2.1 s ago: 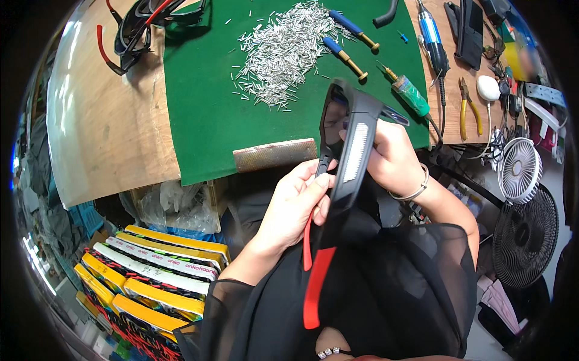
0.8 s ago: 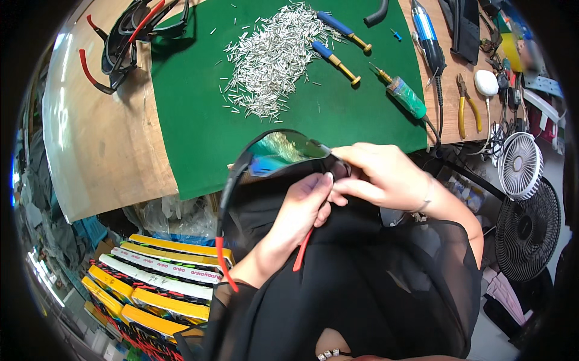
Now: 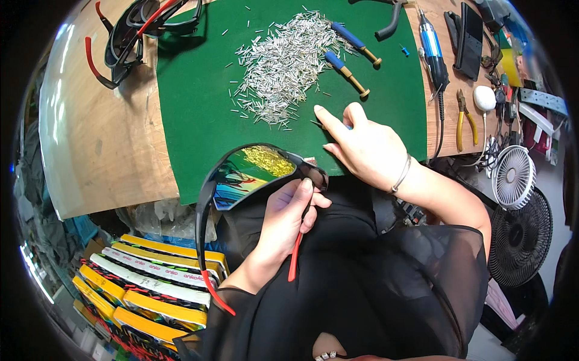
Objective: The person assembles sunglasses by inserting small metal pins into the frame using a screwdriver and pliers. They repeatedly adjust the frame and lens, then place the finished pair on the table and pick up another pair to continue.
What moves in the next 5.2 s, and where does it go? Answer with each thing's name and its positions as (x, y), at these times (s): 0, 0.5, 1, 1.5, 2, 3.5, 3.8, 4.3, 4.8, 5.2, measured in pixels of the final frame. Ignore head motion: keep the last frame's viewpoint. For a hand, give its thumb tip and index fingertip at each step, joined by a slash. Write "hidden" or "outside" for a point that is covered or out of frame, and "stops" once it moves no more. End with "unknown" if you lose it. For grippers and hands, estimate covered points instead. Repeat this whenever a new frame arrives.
black sunglasses with red tips and mirrored lens: (267, 171) (281, 165) (290, 164) (291, 151) (295, 149) (302, 135) (273, 141) (318, 166) (252, 210) (235, 239)
green electric screwdriver: (386, 128) (372, 137) (366, 134) (376, 195) (366, 194) hidden hidden (409, 117) stops
left hand: (305, 179)/(317, 188) (317, 177)/(331, 196) (320, 179)/(333, 189) (319, 175)/(334, 187) (321, 172)/(334, 188) (321, 173)/(337, 187) (316, 173)/(330, 183) (320, 181)/(329, 172) (249, 154)/(253, 143) (251, 178)/(255, 154)
right hand: (336, 149)/(329, 116) (357, 152)/(346, 124) (354, 147)/(337, 123) (374, 199)/(352, 186) (363, 200)/(349, 184) (355, 194)/(339, 174) (393, 136)/(387, 106) (335, 157)/(329, 144) (290, 187)/(302, 184) (255, 135)/(253, 121)

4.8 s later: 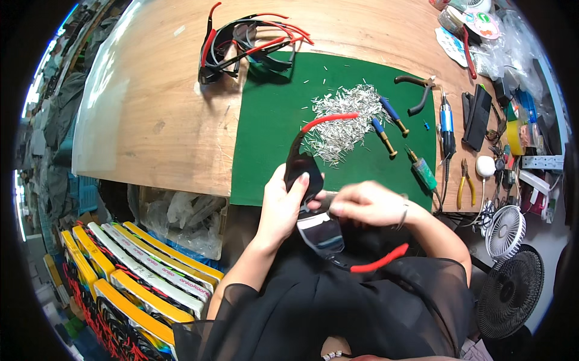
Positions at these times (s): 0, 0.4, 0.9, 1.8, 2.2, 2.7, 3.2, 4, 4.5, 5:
black sunglasses with red tips and mirrored lens: (312, 208) (295, 225) (140, 152) (114, 168) (114, 168) (133, 136) (149, 142) (154, 136) stops
black sunglasses with red tips and mirrored lens: (214, 61) (214, 61) (214, 61) (169, 115) (319, 209) (350, 214) (331, 217) (348, 249) (347, 248) (349, 224)
left hand: (308, 174)/(310, 168) (301, 194)/(306, 179) (118, 152)/(115, 161) (156, 109)/(162, 107) (249, 180)/(268, 176) (126, 136)/(127, 131) (130, 146)/(136, 142) (361, 221)/(367, 213) (355, 201)/(361, 201) (342, 188)/(347, 180)
right hand: (334, 204)/(340, 207) (322, 160)/(321, 150) (352, 185)/(348, 177) (362, 192)/(358, 187) (363, 166)/(345, 171) (380, 178)/(372, 184) (378, 186)/(369, 188) (377, 206)/(377, 197) (378, 217)/(382, 189) (356, 285)/(353, 270)

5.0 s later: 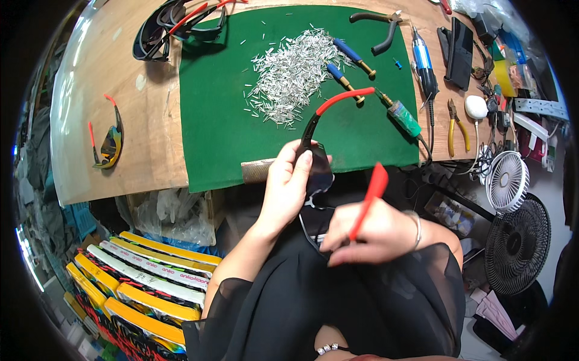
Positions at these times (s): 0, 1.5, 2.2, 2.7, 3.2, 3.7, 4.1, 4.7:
black sunglasses with red tips and mirrored lens: (315, 194) (309, 223) (313, 221) (317, 226) (324, 223) (332, 180) (295, 137) (285, 144)
blue and brass screwdriver: (345, 83) (347, 177) (342, 176) (351, 175) (348, 151) (326, 261) (363, 174) (345, 176)
left hand: (305, 151)/(311, 141) (324, 178)/(339, 184) (327, 177)/(343, 188) (323, 178)/(338, 185) (329, 174)/(331, 165) (332, 191)/(339, 181) (324, 184)/(335, 184) (318, 174)/(331, 182)
right hand: (333, 266)/(326, 249) (348, 179)/(335, 174) (350, 183)/(355, 180) (345, 179)/(351, 176) (338, 167)/(340, 155) (341, 223)/(328, 213) (350, 166)/(348, 138) (348, 181)/(343, 170)

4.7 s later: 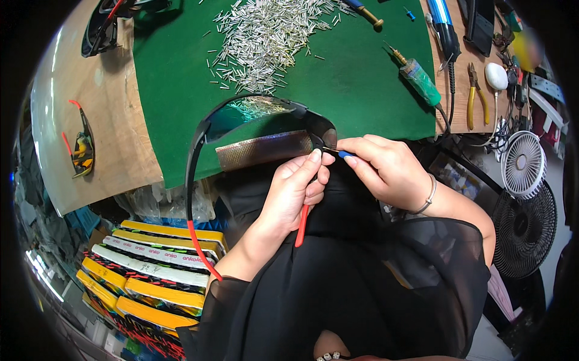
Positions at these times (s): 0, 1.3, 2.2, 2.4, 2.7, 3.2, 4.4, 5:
black sunglasses with red tips and mirrored lens: (270, 116) (273, 136) (328, 112) (278, 170) (307, 82) (274, 112) (280, 129) (283, 136)
blue and brass screwdriver: (347, 155) (342, 149) (358, 99) (323, 129) (359, 91) (357, 161) (352, 152) (343, 150)
left hand: (313, 151)/(330, 159) (320, 149)/(328, 172) (330, 163)/(343, 171) (327, 159)/(334, 167) (329, 156)/(345, 157) (316, 150)/(332, 159) (318, 147)/(333, 163) (320, 148)/(332, 167)
right hand: (351, 161)/(344, 146) (347, 156)/(358, 154) (333, 129)/(338, 97) (330, 133)/(311, 113) (329, 112)/(327, 96) (361, 166)/(355, 154) (348, 160)/(354, 158) (352, 161)/(354, 148)

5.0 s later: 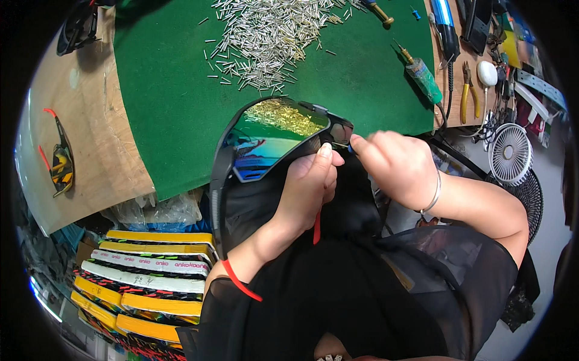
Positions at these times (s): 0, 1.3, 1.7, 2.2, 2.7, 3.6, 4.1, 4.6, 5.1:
black sunglasses with red tips and mirrored lens: (285, 134) hidden hidden (291, 112) (316, 150) (242, 118) (228, 143) (239, 147) (230, 129)
blue and brass screwdriver: (353, 148) (364, 151) (369, 153) (373, 154) (359, 59) stops
blue and black electric rotary tool: (445, 22) (445, 22) (445, 22) (445, 22) (445, 22) (539, 81) (365, 154) stops
right hand: (360, 159)/(363, 146) (358, 158)/(375, 149) (361, 158)/(372, 145) (370, 163)/(376, 142) (414, 26)/(420, 12) (531, 84)/(534, 66) (374, 175)/(364, 142) (378, 172)/(367, 141) (379, 171)/(370, 141)

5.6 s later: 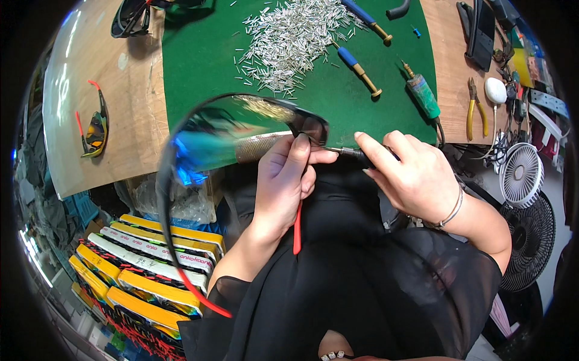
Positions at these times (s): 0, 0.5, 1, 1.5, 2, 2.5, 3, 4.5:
black sunglasses with red tips and mirrored lens: (249, 125) (279, 155) (285, 163) (294, 166) (293, 153) (265, 124) (249, 101) (251, 114)
blue and black electric rotary tool: (369, 156) (365, 158) (366, 161) (367, 162) (367, 161) (417, 21) (437, 45) (437, 45)
yellow-handled pliers: (475, 106) (475, 106) (475, 106) (475, 106) (475, 106) (475, 106) (472, 101) (354, 181)
left hand: (301, 134)/(317, 143) (295, 136)/(315, 140) (300, 136)/(318, 144) (288, 142)/(307, 151) (287, 140)/(306, 146) (319, 139)/(330, 145) (303, 129)/(315, 136) (294, 147)/(297, 142)
right hand: (375, 171)/(366, 140) (371, 176)/(368, 144) (370, 176)/(372, 147) (368, 177)/(370, 148) (373, 175)/(373, 144) (408, 24)/(415, 12) (474, 102)/(482, 103) (357, 197)/(348, 164)

